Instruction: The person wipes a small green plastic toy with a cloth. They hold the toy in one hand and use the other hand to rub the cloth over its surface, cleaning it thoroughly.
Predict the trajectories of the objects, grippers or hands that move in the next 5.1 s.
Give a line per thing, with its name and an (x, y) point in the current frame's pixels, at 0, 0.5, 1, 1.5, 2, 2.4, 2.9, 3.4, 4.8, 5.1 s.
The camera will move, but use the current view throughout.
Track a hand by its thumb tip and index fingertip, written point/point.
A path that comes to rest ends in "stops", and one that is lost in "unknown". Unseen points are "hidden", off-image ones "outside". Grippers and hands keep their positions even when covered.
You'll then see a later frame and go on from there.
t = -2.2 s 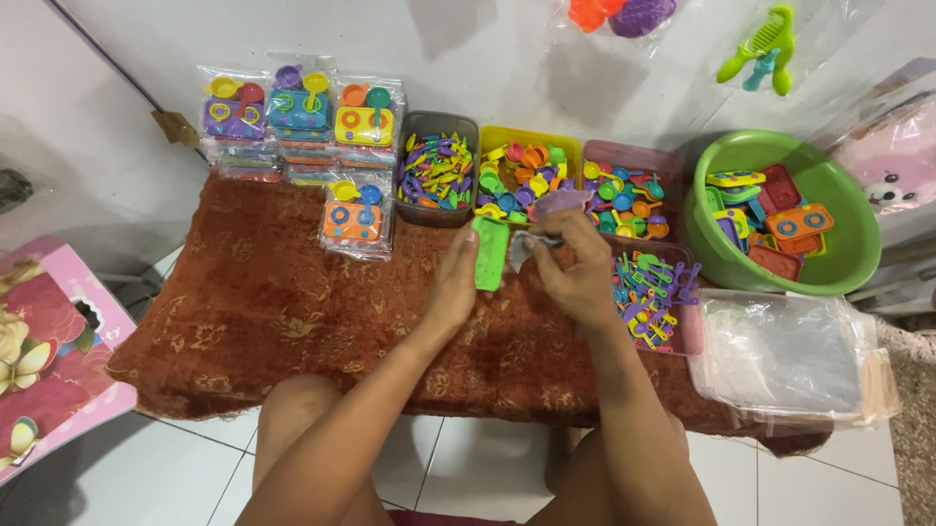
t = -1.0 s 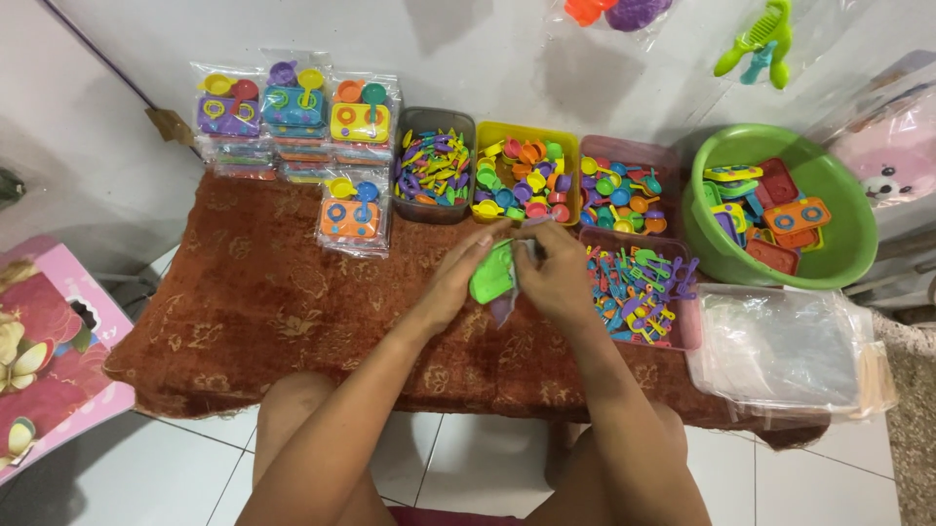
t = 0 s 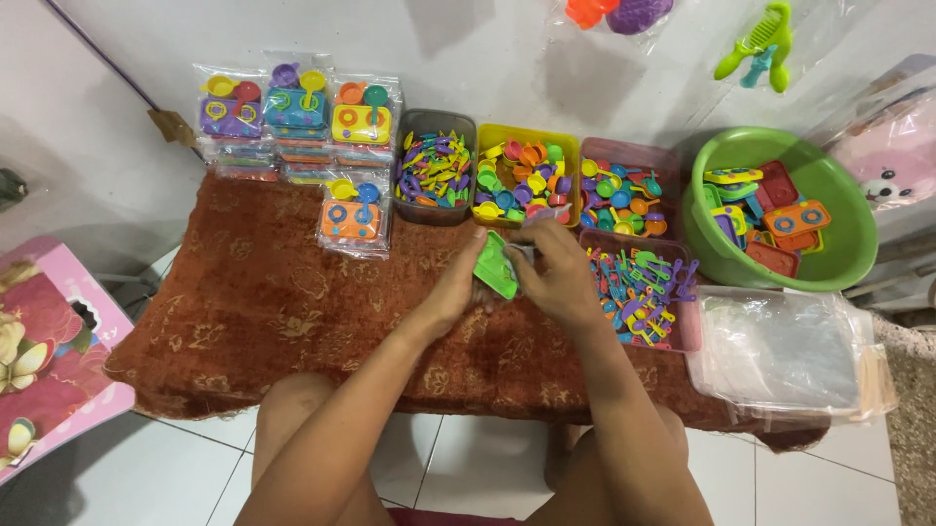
green toy stove: (496, 264) (490, 254) (396, 317) (366, 325) (464, 285) (471, 263) (462, 258) (471, 266) (451, 252) (464, 259)
purple and gray cloth: (522, 257) (567, 249) (486, 258) (542, 253) (515, 261) (509, 264) (489, 244) (488, 281) (482, 289) (478, 291)
left hand: (483, 230)/(511, 257) (508, 283)/(484, 203) (495, 284)/(472, 221) (414, 339)/(403, 292) (471, 251)/(470, 268) (447, 220)/(483, 225) (458, 212)/(489, 223) (463, 226)/(493, 234) (430, 220)/(464, 210) (455, 232)/(490, 214)
right hand: (505, 247)/(508, 238) (575, 234)/(586, 230) (510, 264)/(515, 230) (570, 232)/(577, 224) (523, 245)/(531, 237) (505, 246)/(518, 241) (476, 266)/(470, 260) (497, 250)/(495, 247) (495, 253)/(488, 255) (479, 259)/(474, 253)

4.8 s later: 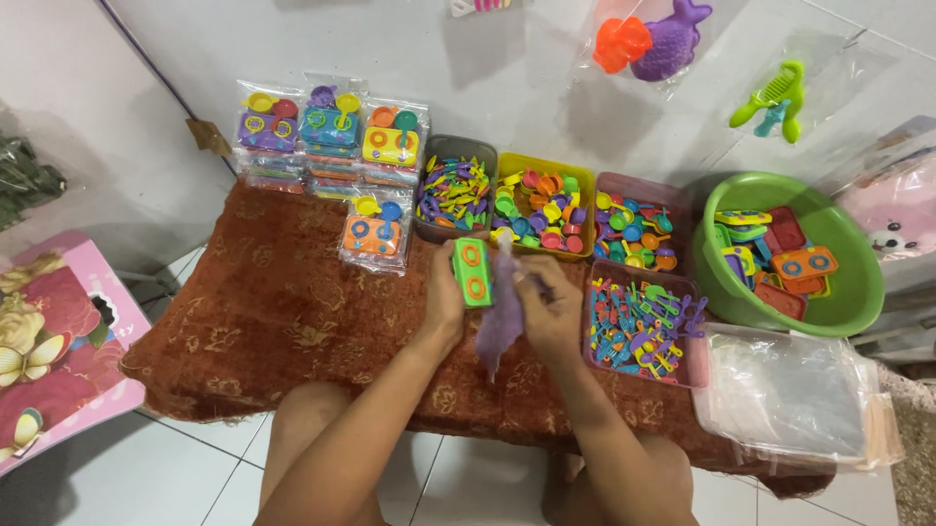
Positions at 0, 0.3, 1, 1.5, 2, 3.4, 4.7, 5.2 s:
green toy stove: (472, 273) (486, 281) (499, 298) (516, 326) hidden (501, 331) stops
purple and gray cloth: (500, 311) (496, 313) (555, 279) (582, 284) (525, 310) (463, 275) (519, 262) (514, 270)
left hand: (454, 241)/(486, 234) (479, 254)/(513, 240) (487, 268)/(506, 284) (505, 307)/(509, 286) (533, 334)/(524, 283) (504, 273)/(499, 241) (520, 268)/(521, 241) (514, 268)/(524, 264)
right hand: (514, 277)/(508, 278) (499, 281)/(495, 276) (588, 252)/(582, 249) (585, 269)/(584, 260) (559, 295)/(557, 283) (585, 230)/(587, 223) (539, 266)/(533, 249) (536, 266)/(529, 252)

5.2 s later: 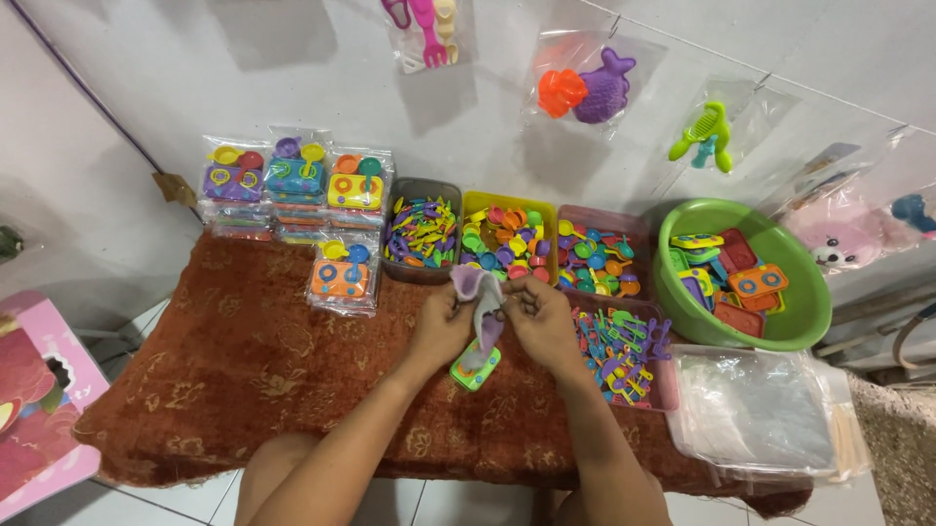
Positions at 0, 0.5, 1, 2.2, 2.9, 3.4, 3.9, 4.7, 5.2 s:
purple and gray cloth: (481, 304) (496, 284) (476, 299) (475, 306) (476, 306) (477, 303) (471, 300) (468, 285) (485, 307)
left hand: (480, 302)/(490, 297) (484, 287)/(508, 260) (463, 313)/(487, 276) (468, 312)/(483, 273) (464, 302)/(483, 278) (465, 305)/(482, 279) (463, 306)/(477, 273) (470, 285)/(469, 277) (487, 297)/(483, 281)
right hand: (502, 299)/(495, 285) (510, 290)/(507, 280) (496, 307)/(488, 297) (495, 306)/(489, 300) (491, 306)/(490, 301) (495, 309)/(492, 300) (487, 310)/(486, 304) (483, 313)/(476, 309) (507, 282)/(503, 263)

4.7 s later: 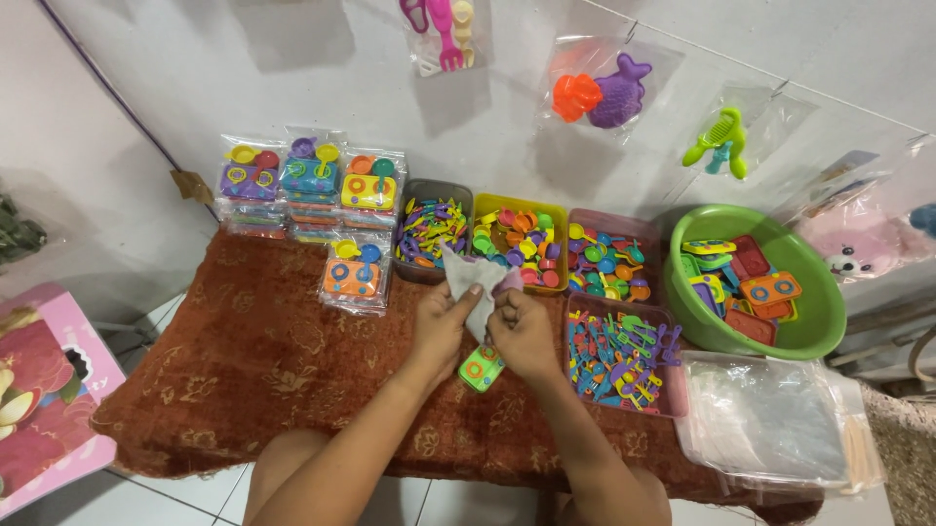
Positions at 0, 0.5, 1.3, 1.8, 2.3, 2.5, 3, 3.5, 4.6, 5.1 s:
purple and gray cloth: (478, 286) (496, 308) (493, 321) (494, 314) (493, 321) (492, 312) (491, 305) (487, 299) (496, 307) (482, 313)
left hand: (480, 286)/(480, 278) (498, 298)/(494, 283) (505, 308)/(503, 318) (498, 296)/(496, 323) (508, 304)/(499, 326) (505, 301)/(497, 329) (495, 303)/(501, 326) (484, 305)/(484, 276) (486, 315)/(502, 302) (478, 296)/(489, 283)
right hand: (493, 314)/(487, 310) (518, 284)/(514, 265) (519, 287)/(514, 275) (521, 292)/(512, 279) (526, 294)/(510, 272) (518, 296)/(504, 270) (508, 293)/(502, 276) (501, 296)/(494, 281) (508, 307)/(502, 306) (502, 305)/(498, 300)

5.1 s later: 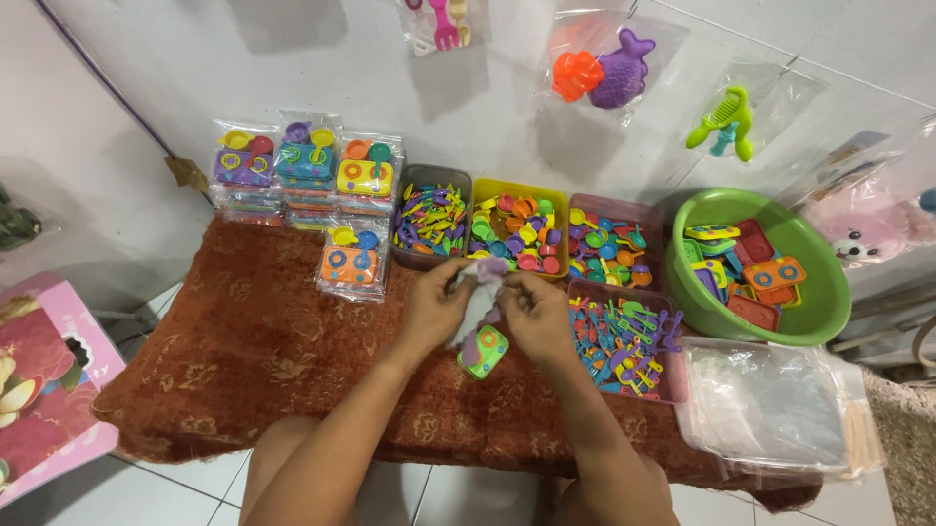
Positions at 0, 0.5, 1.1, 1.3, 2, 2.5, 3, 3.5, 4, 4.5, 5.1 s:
purple and gray cloth: (480, 301) (481, 310) (485, 300) (485, 308) (483, 290) (473, 264) (440, 272) (439, 271) (412, 260) (445, 327) (467, 421)
orange toy pan: hidden hidden hidden hidden hidden (519, 263) (498, 344) (510, 375) stops
yellow toy pot: hidden hidden hidden hidden hidden hidden hidden hidden hidden (495, 312) (489, 413)
left hand: (476, 284)/(487, 270) (479, 291)/(493, 278) (487, 286)/(485, 265) (489, 289)/(489, 272) (481, 279)/(485, 253) (459, 265)/(467, 246) (405, 235)/(404, 226) (421, 250)/(412, 234) (406, 254)/(407, 245) (430, 307)/(446, 309) (479, 406)/(486, 377)
right hand: (500, 293)/(495, 288) (503, 288)/(499, 282) (502, 286)/(502, 278) (502, 287)/(507, 277) (502, 288)/(503, 287) (539, 276)/(540, 279) (524, 336)/(523, 339) (497, 253)/(497, 253) (513, 252)/(515, 245) (510, 315)/(504, 304) (499, 410)/(505, 403)

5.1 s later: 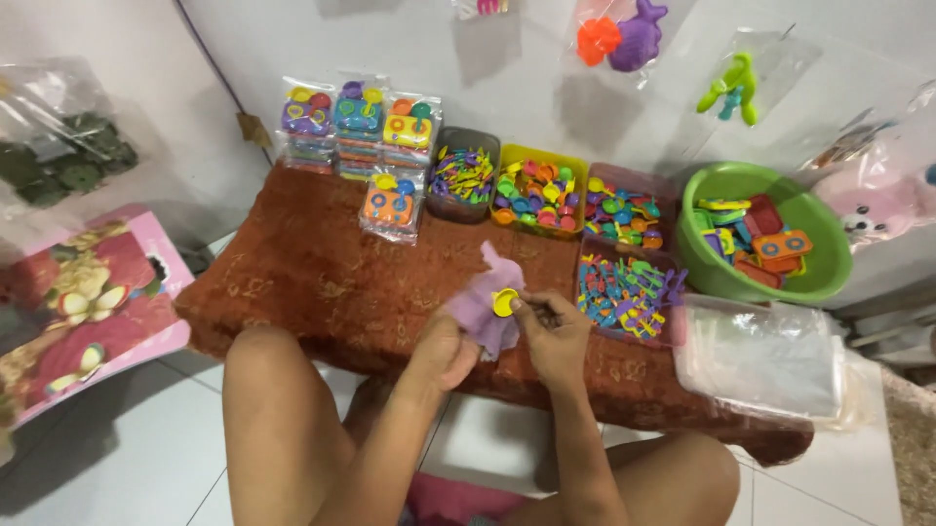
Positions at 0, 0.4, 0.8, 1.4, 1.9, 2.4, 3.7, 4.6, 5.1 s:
purple and gray cloth: (486, 304) (485, 290) (491, 319) (528, 314) (507, 322) (480, 322) (467, 309) (471, 286) (496, 298)
left hand: (497, 290)/(505, 273) (495, 301)/(483, 283) (469, 311)/(469, 292) (460, 314)/(452, 292) (494, 315)/(489, 303) (465, 310)/(474, 307) (468, 310)/(471, 307) (474, 297)/(471, 277) (500, 303)/(496, 285)
right hand: (513, 301)/(518, 295) (524, 300)/(522, 295) (482, 319)/(485, 304) (528, 318)/(533, 297) (507, 332)/(507, 324) (511, 310)/(498, 300) (463, 330)/(479, 335) (483, 311)/(479, 301) (513, 325)/(512, 305)

